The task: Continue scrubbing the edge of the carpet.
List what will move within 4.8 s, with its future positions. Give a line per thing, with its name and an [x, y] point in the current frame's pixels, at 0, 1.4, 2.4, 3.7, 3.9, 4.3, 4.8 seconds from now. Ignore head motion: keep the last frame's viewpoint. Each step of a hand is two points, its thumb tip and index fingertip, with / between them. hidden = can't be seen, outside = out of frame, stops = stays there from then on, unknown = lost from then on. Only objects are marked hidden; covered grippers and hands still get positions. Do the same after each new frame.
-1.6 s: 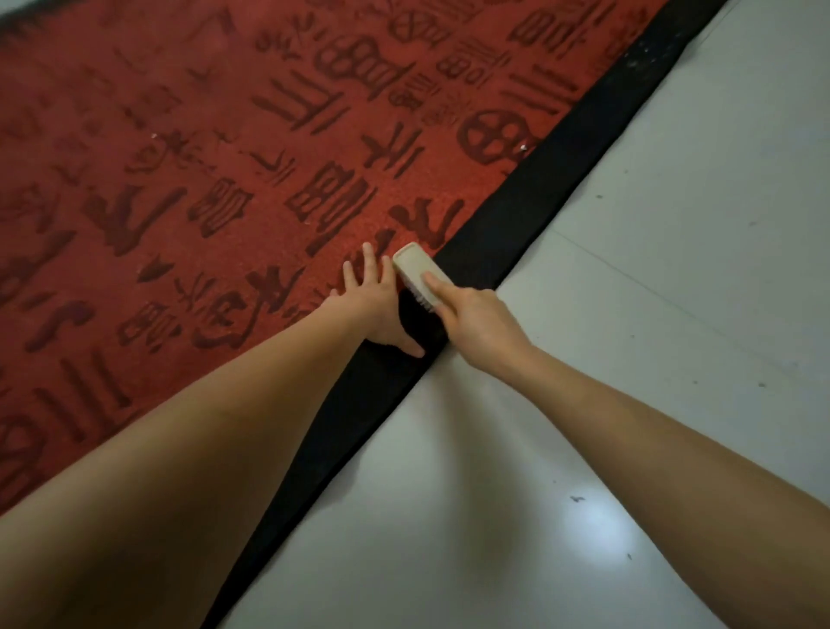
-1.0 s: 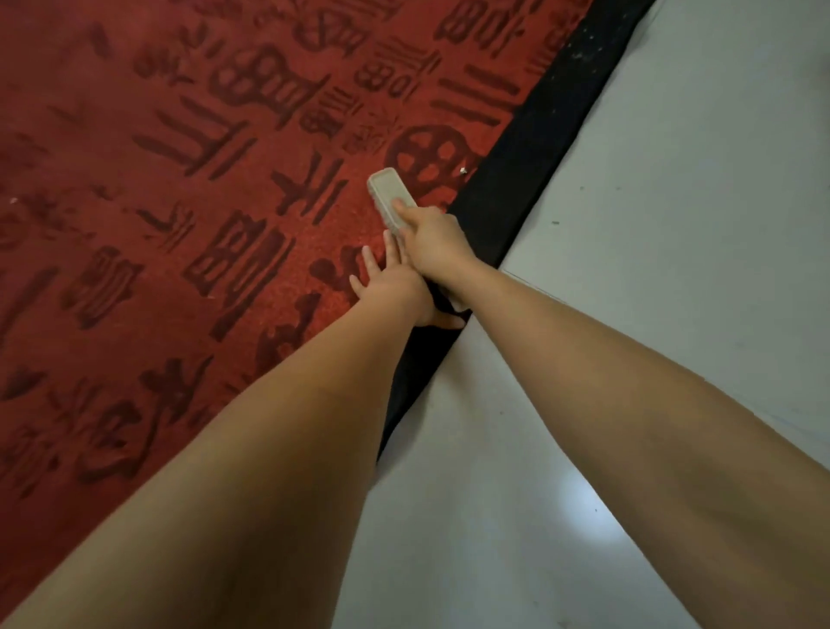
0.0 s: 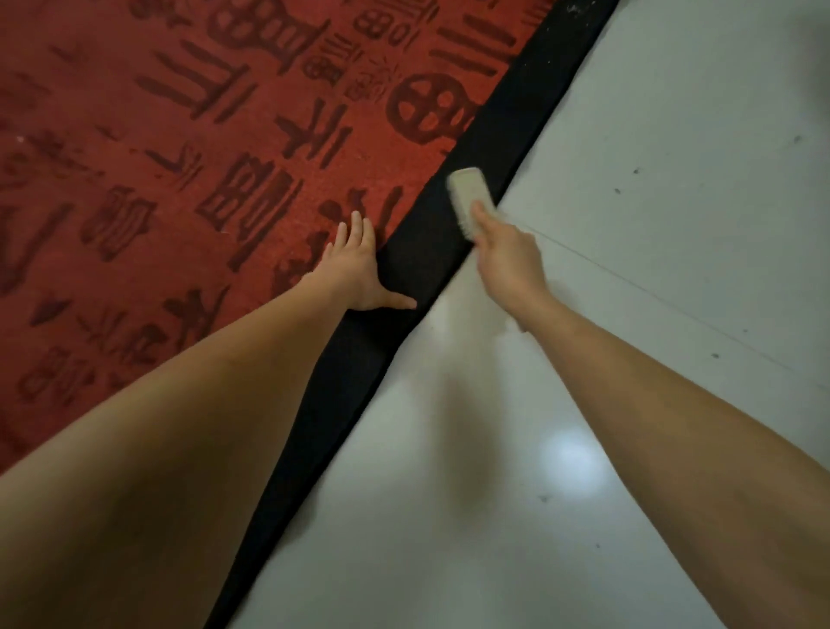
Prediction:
cream scrub brush: [473, 210] [332, 413] outside outside outside [634, 37] [679, 10]
left hand: [415, 304]/[363, 215] [267, 537]/[187, 405] outside/[178, 502] outside [513, 39]/outside [523, 112]/[462, 56] [525, 67]/[469, 27]
right hand: [480, 235]/[476, 203] [344, 442]/[328, 396] outside outside outside/[555, 27] [641, 39]/[644, 81] [668, 20]/[660, 60]

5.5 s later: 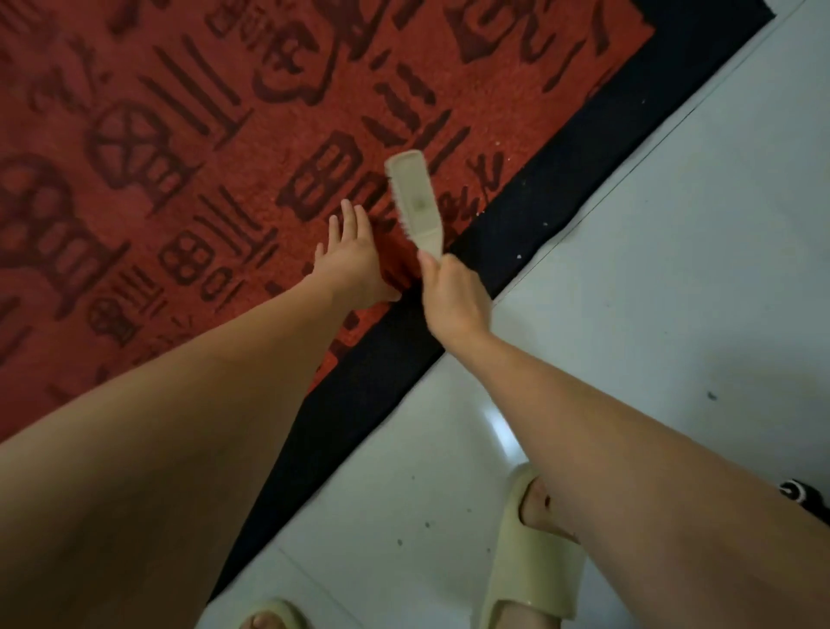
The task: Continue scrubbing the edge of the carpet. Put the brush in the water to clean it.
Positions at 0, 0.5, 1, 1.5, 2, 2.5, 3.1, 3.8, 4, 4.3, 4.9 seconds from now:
cream scrub brush: [419, 211] [487, 190] [503, 138] [581, 114] [608, 141] [379, 395] [79, 594] hidden hidden hidden hidden
left hand: [400, 296]/[354, 204] [447, 280]/[396, 172] [442, 268]/[401, 162] [526, 211]/[503, 127] [514, 228]/[505, 148] [302, 376]/[283, 310] outside unknown
right hand: [431, 250]/[435, 274] [491, 229]/[484, 256] [506, 175]/[497, 212] [583, 155]/[572, 192] [606, 168]/[590, 196] [409, 393]/[443, 370] outside unknown

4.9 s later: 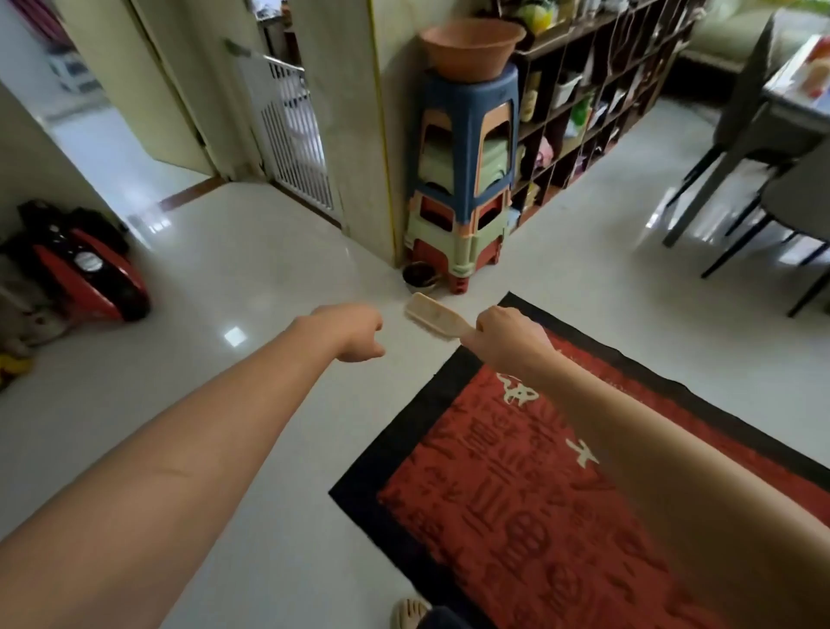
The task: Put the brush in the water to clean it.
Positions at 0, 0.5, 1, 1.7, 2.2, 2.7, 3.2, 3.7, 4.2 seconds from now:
cream scrub brush: [442, 318] [360, 153] [440, 41] [458, 36] [451, 48] outside [471, 23] [522, 25] [600, 194]
left hand: [382, 345]/[376, 322] [316, 181]/[315, 176] [403, 67]/[406, 64] [441, 46]/[434, 51] [442, 44]/[434, 49] [441, 44]/[429, 37] [450, 31]/[448, 35] [508, 40]/[511, 45] [632, 184]/[619, 213]
right hand: [468, 331]/[489, 346] [379, 163]/[383, 168] [446, 50]/[450, 57] [468, 39]/[469, 47] [464, 52]/[462, 58] [474, 2]/[476, 6] [480, 27]/[479, 33] [516, 37]/[510, 37] [584, 199]/[570, 207]

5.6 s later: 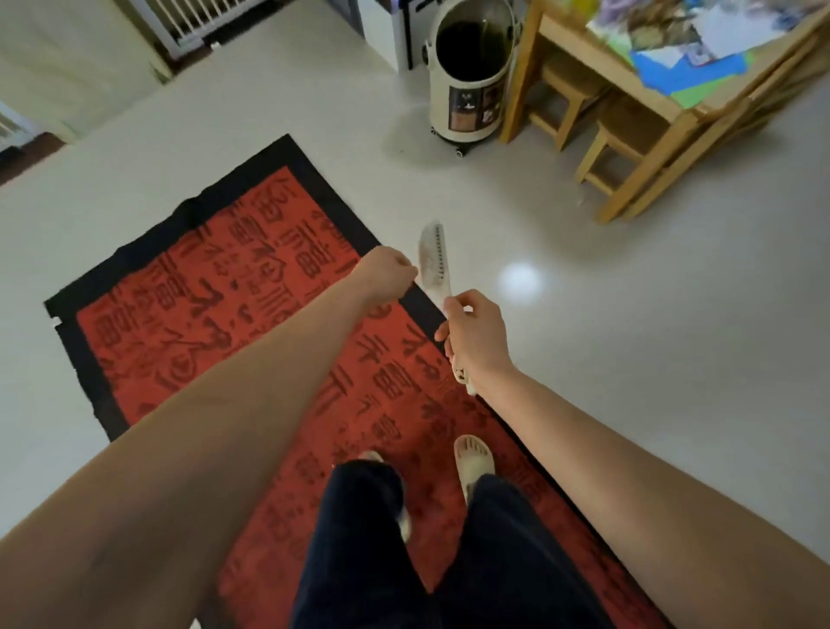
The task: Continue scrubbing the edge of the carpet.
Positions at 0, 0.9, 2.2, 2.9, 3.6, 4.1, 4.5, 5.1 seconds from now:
cream scrub brush: [438, 270] [426, 329] [449, 355] [441, 346] [464, 365] [476, 385] [444, 338] [442, 339]
left hand: [409, 272]/[413, 286] [402, 333]/[394, 329] [408, 358]/[433, 321] [431, 358]/[438, 319] [440, 376]/[468, 346] [437, 376]/[461, 341] [422, 349]/[438, 312] [408, 338]/[422, 297]
right hand: [452, 300]/[443, 312] [415, 343]/[419, 347] [436, 365]/[447, 355] [427, 361]/[439, 350] [451, 379]/[463, 365] [462, 396]/[476, 384] [434, 352]/[442, 337] [430, 352]/[442, 339]

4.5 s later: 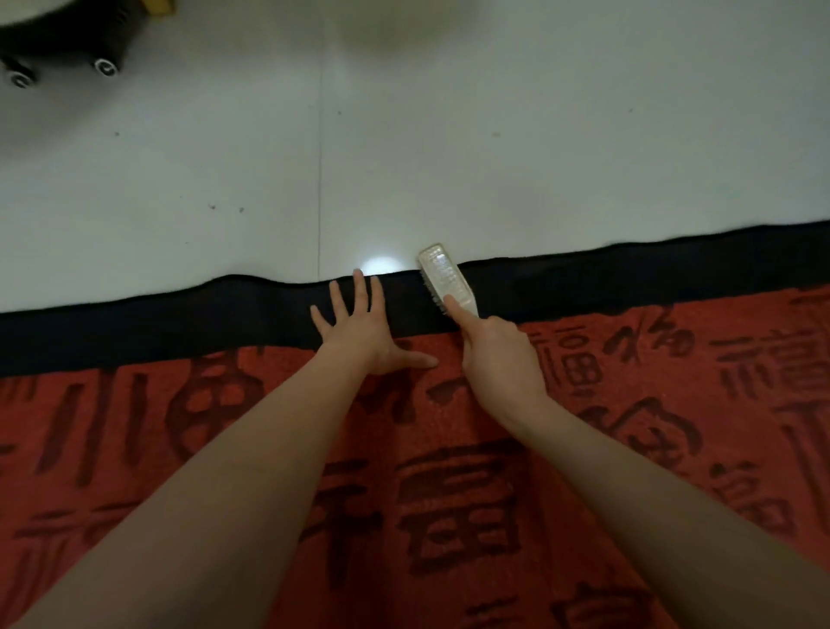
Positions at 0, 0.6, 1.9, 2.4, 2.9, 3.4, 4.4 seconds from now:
cream scrub brush: [449, 284] [447, 292] [500, 295] [422, 316] [484, 284] [369, 302] [444, 287]
left hand: [436, 363]/[374, 275] [387, 382]/[312, 288] [384, 382]/[314, 287] [389, 380]/[320, 284] [390, 379]/[321, 282] [384, 381]/[319, 285] [363, 379]/[291, 286]
right hand: [468, 333]/[444, 287] [462, 342]/[446, 295] [516, 353]/[499, 312] [442, 373]/[421, 327] [508, 331]/[486, 289] [389, 355]/[364, 312] [451, 334]/[434, 293]

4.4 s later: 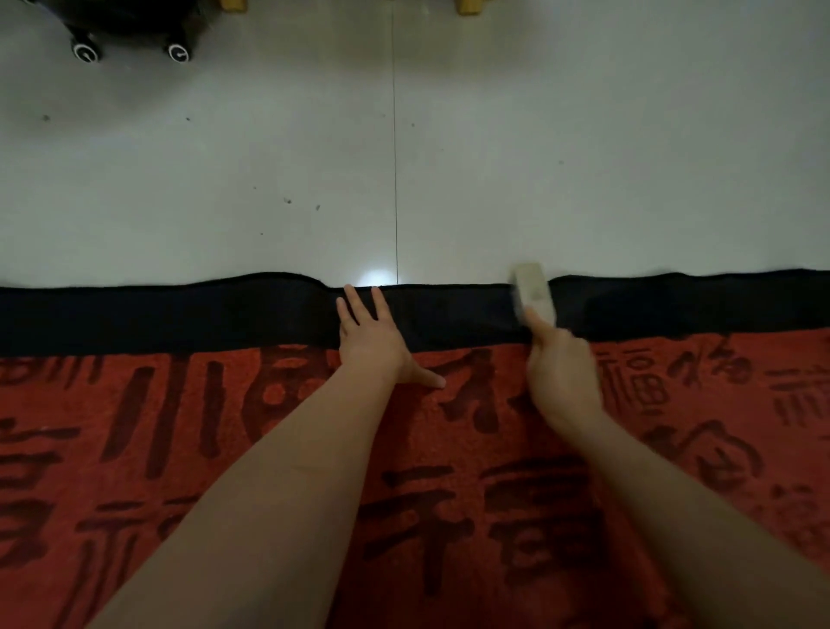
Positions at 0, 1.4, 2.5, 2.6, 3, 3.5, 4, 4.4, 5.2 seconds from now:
cream scrub brush: [534, 300] [512, 305] [588, 303] [552, 305] [531, 294] [449, 306] [357, 335] [320, 308] [388, 298]
left hand: [444, 384]/[371, 286] [520, 373]/[439, 281] [519, 381]/[439, 285] [515, 378]/[439, 284] [464, 397]/[402, 291] [377, 402]/[313, 300] [374, 398]/[300, 302] [345, 415]/[285, 311] [351, 384]/[259, 305]
right hand: [540, 346]/[521, 305] [534, 354]/[508, 304] [604, 341]/[581, 305] [558, 352]/[533, 312] [548, 336]/[516, 301] [452, 347]/[437, 305] [378, 380]/[356, 339] [348, 348]/[328, 317] [416, 338]/[394, 300]

